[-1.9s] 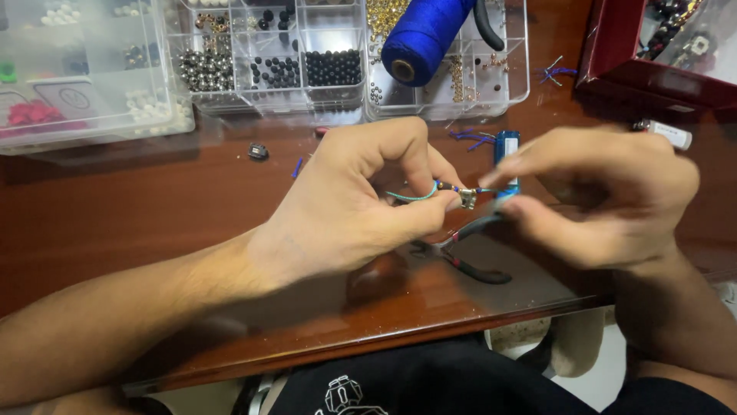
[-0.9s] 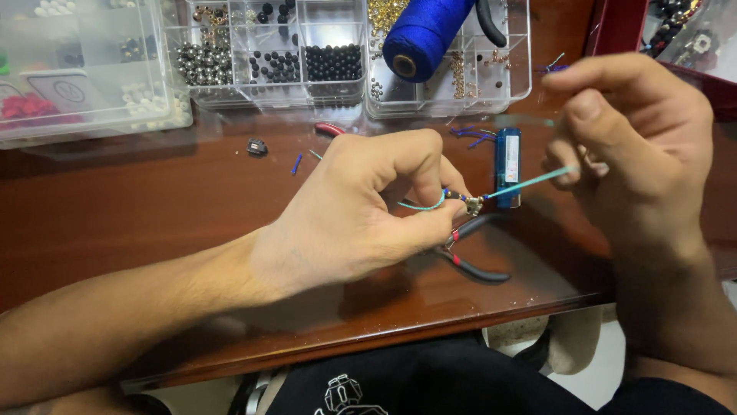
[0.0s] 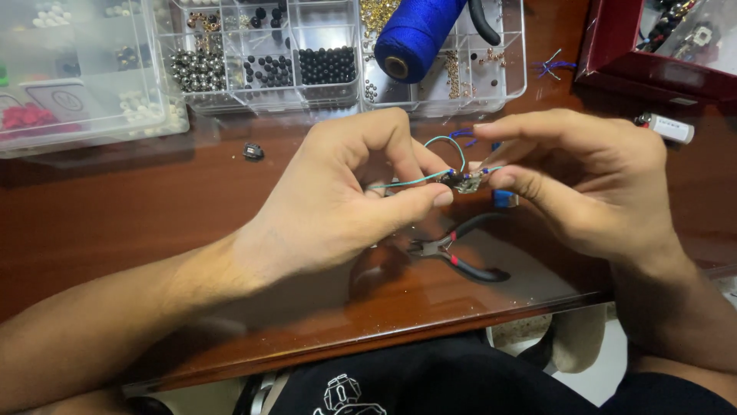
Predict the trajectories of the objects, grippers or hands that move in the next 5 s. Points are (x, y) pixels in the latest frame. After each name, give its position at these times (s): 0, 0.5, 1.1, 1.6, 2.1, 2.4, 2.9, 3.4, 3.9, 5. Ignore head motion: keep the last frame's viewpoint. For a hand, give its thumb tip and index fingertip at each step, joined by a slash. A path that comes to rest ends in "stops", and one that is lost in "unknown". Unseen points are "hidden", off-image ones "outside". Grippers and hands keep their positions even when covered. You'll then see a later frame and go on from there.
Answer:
teal cord with square charms: (465, 181) (460, 171) (458, 184) (464, 189) (484, 162) (474, 170) (490, 164) (468, 157) (333, 282) (312, 264)
left hand: (452, 194)/(407, 194) (443, 176)/(470, 161) (458, 194)/(451, 194) (458, 199)/(456, 199) (446, 178)/(458, 160) (439, 162)/(450, 164) (426, 159)/(426, 164) (289, 153)/(289, 164) (193, 289)/(199, 298) (158, 284)/(148, 281)
right hand: (487, 176)/(488, 130) (469, 179)/(469, 163) (459, 192)/(467, 190) (467, 197)/(472, 191) (500, 157)/(506, 141) (496, 154)/(500, 149) (508, 142)/(515, 145) (549, 128)/(549, 130) (582, 212)/(572, 209) (592, 205)/(581, 190)

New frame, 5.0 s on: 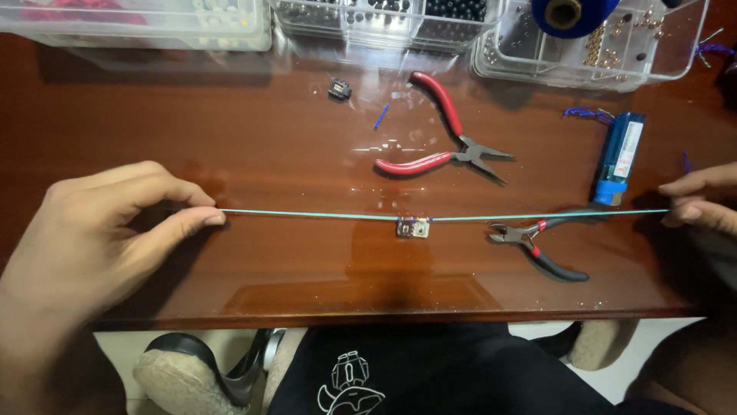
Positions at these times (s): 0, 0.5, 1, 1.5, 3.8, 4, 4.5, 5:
teal cord with square charms: (413, 227) (438, 215) (438, 215) (438, 215) hidden hidden (474, 224) outside
left hand: (219, 217)/(207, 212) (171, 243)/(137, 104) (19, 42)/(128, 52) (259, 357)/(430, 83) (668, 212)/(651, 219) (641, 201)/(658, 214) (710, 207)/(723, 202) outside

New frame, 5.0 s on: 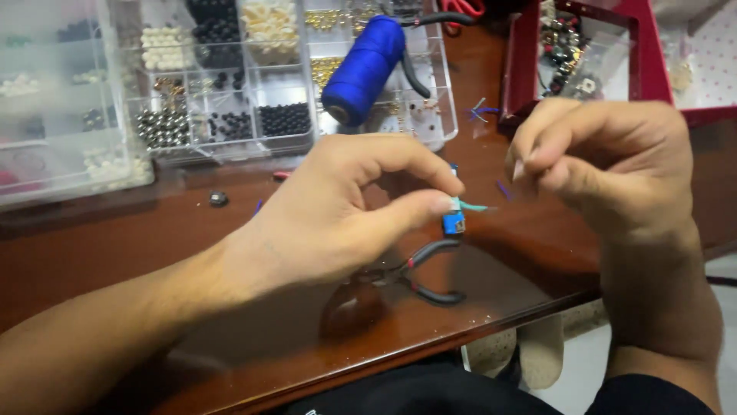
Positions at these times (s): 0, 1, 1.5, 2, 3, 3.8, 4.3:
teal cord with square charms: (470, 207) (467, 207) (477, 226) (477, 225) (475, 223) (469, 224) (469, 226)
tiny gold bead: hidden (500, 184) (511, 196) (513, 206) (504, 210) (488, 223) hidden
left hand: (451, 200)/(460, 197) (456, 216)/(434, 218) (463, 235)/(443, 229) (459, 237)/(440, 231) (453, 237)/(443, 234) (441, 219)/(412, 218) (441, 229)/(427, 223)
right hand: (548, 174)/(536, 164) (504, 185)/(485, 183) (516, 199)/(499, 190) (516, 209)/(502, 198) (511, 211)/(498, 200) (491, 229)/(487, 209) (488, 235)/(488, 211)

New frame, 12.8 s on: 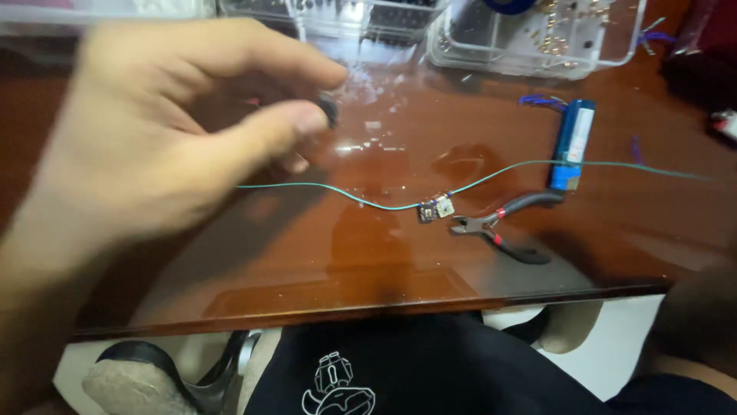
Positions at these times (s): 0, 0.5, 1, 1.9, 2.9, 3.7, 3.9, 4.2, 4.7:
black square bead: (326, 112) (516, 123) (532, 145) (536, 164) outside (524, 52) (529, 89) (553, 146) (580, 175)
left hand: (323, 109)/(338, 78) (490, 119)/(542, 118) (524, 144)/(548, 140) (536, 155)/(545, 151) outside (515, 57)/(550, 37) (523, 96)/(547, 83) (547, 143)/(573, 137) (564, 169)/(582, 163)

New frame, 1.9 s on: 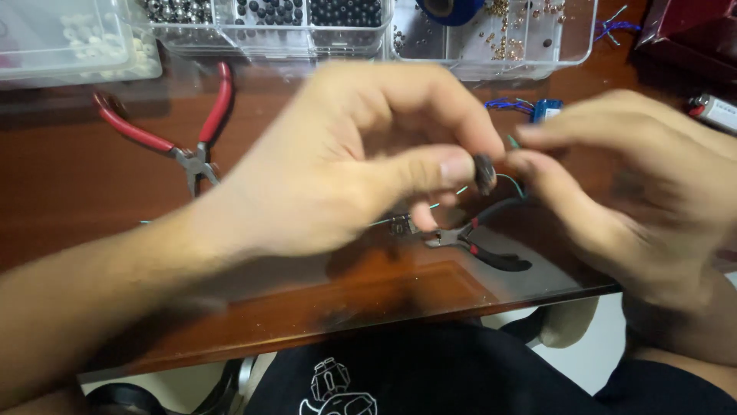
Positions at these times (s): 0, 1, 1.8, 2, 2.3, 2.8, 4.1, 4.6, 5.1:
black square bead: (484, 173) outside (444, 66) (453, 104) (487, 160) (520, 185) (506, 186) (535, 216) (544, 198)
black-handled round-nose pliers: hidden outside outside outside outside (728, 232) (665, 200) (660, 233) (675, 254)
left hand: (481, 165)/(493, 158) outside (434, 73)/(471, 47) (444, 114)/(474, 94) (478, 158)/(508, 147) (501, 182)/(523, 172) (493, 194)/(508, 182) (520, 230)/(534, 210) (534, 223)/(535, 194)
right hand: (507, 153)/(531, 126) outside outside outside (710, 194)/outside (605, 210)/(618, 182) (555, 185)/(555, 161) (550, 218)/(552, 223) (574, 218)/(577, 193)

